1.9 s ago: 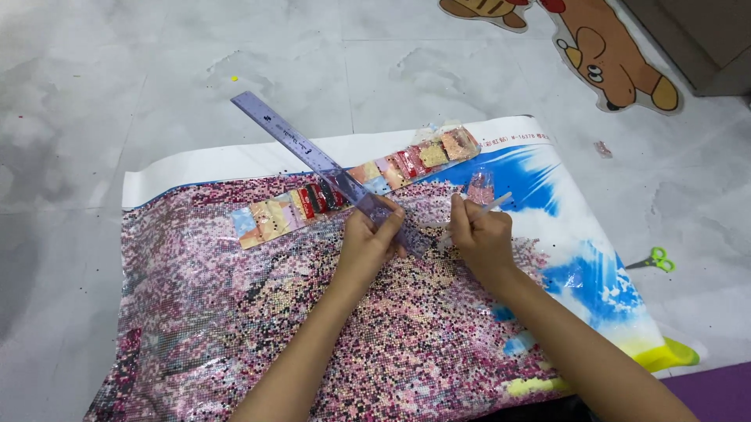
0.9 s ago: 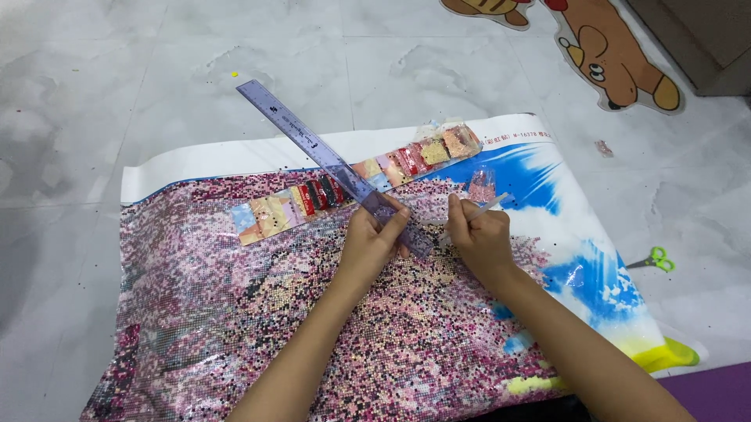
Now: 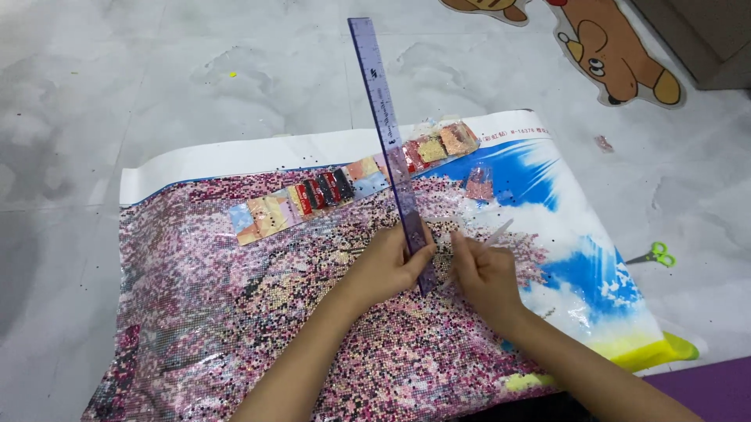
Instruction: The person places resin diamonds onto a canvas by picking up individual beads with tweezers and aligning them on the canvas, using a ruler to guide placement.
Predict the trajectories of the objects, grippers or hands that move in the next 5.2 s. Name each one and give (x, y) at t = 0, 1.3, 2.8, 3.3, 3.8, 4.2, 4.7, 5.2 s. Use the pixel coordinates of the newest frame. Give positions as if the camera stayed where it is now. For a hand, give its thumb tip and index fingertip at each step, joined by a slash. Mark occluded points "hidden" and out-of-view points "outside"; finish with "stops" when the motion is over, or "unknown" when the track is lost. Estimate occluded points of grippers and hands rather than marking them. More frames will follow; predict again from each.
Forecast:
translucent purple ruler: (393, 156) (402, 161) (374, 167) (379, 180) (320, 161) (296, 163) (302, 154) (308, 152)
white pen-like bead picker: (481, 251) (467, 279) hidden hidden (508, 100) (500, 209) (484, 214) (486, 214)
left hand: (431, 252)/(432, 247) (433, 258)/(434, 254) (441, 237)/(449, 212) (447, 252)/(444, 221) (401, 205)/(400, 193) (372, 196)/(391, 211) (377, 205)/(397, 215) (388, 212)/(403, 221)
right hand: (454, 236)/(449, 277) (438, 269)/(451, 299) (492, 75)/(497, 59) (471, 86)/(471, 69) (489, 70)/(466, 69) (449, 189)/(460, 207) (453, 195)/(462, 233) (462, 192)/(460, 226)

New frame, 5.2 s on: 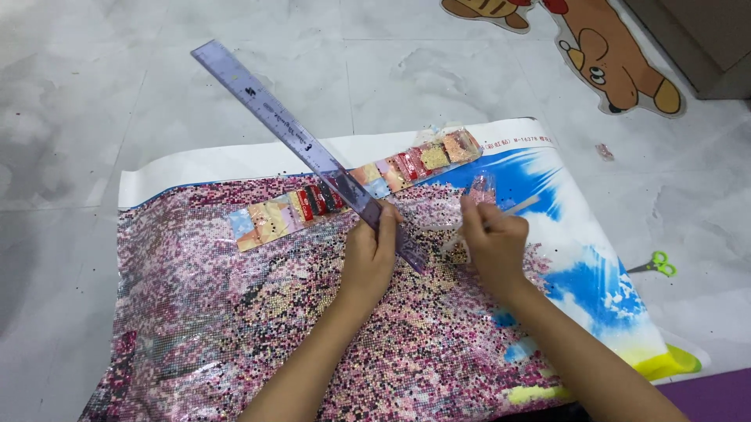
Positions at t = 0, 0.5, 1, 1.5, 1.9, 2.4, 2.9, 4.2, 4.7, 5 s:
translucent purple ruler: (312, 158) (365, 163) (394, 168) (395, 170) (395, 170) (395, 171) (395, 173) (308, 167) (384, 166) (385, 167)
white pen-like bead picker: (490, 223) (498, 258) (482, 281) (493, 265) (491, 264) (487, 274) (476, 286) (501, 201) (492, 255) (489, 263)
left hand: (392, 220)/(407, 229) (428, 252)/(440, 241) (436, 263)/(441, 261) (437, 265)/(443, 264) (436, 265)/(440, 264) (436, 265)/(439, 263) (435, 262)/(441, 260) (419, 237)/(417, 226) (435, 270)/(437, 266) (437, 270)/(438, 264)
right hand: (467, 200)/(464, 234) (466, 243)/(465, 282) (450, 262)/(463, 297) (462, 248)/(455, 279) (460, 251)/(457, 282) (453, 259)/(453, 287) (446, 263)/(455, 290) (480, 183)/(471, 222) (467, 239)/(462, 281) (463, 242)/(461, 285)

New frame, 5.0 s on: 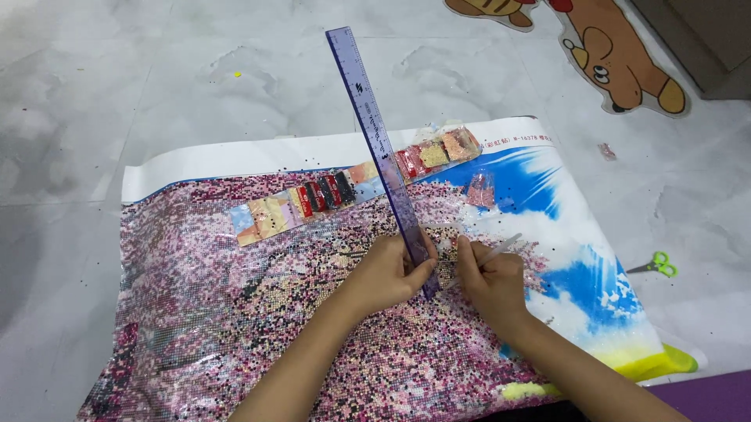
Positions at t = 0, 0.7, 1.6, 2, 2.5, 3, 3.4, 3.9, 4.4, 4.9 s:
translucent purple ruler: (384, 163) (390, 165) (374, 161) (336, 165) (340, 161) (344, 159) (375, 163) (387, 163) stops
white pen-like bead picker: (486, 259) (474, 273) (503, 248) (496, 192) (484, 203) (489, 203) (499, 229) (482, 258) (482, 262) (491, 261)
left hand: (434, 265)/(435, 260) (434, 269)/(435, 265) (427, 259)/(431, 254) (411, 234)/(416, 223) (413, 239)/(419, 229) (415, 239)/(421, 230) (427, 257)/(433, 251) (433, 264)/(436, 257) stops
right hand: (460, 238)/(458, 281) (449, 253)/(454, 286) (473, 233)/(464, 267) (481, 172)/(471, 206) (462, 184)/(464, 228) (463, 184)/(459, 223) (484, 212)/(468, 249) (453, 239)/(457, 280) (455, 243)/(453, 281) (467, 239)/(457, 277)

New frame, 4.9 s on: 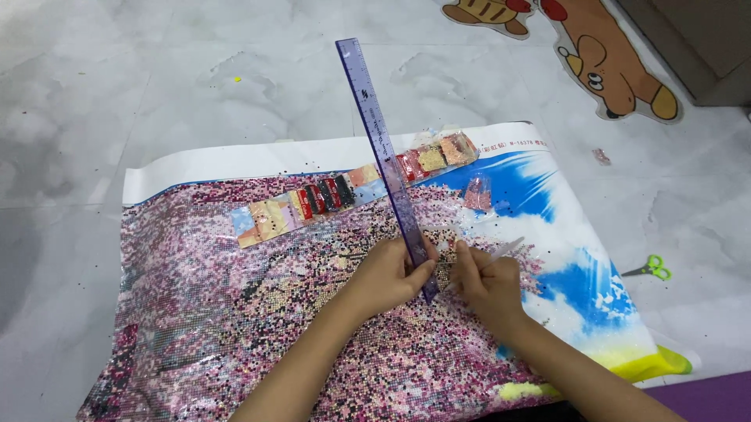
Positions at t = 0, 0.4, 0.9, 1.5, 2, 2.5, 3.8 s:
translucent purple ruler: (388, 169) (309, 170) (304, 170) (301, 169) (303, 164) (297, 163) (321, 165)
white pen-like bead picker: (487, 264) (484, 276) (477, 346) (464, 274) (450, 264) (476, 266) (543, 268)
small clear tray of mixed beads: (444, 244) (444, 244) (444, 244) (444, 244) (444, 244) (435, 231) (431, 224)
left hand: (434, 266)/(436, 260) (402, 221)/(404, 219) (400, 218)/(402, 217) (396, 218)/(398, 214) (399, 221)/(401, 217) (396, 218)/(398, 215) (407, 223)/(409, 221)
right hand: (464, 242)/(454, 280) (459, 262)/(448, 267) (446, 311)/(438, 278) (431, 285)/(452, 223) (417, 284)/(450, 207) (441, 251)/(443, 216) (522, 238)/(482, 231)

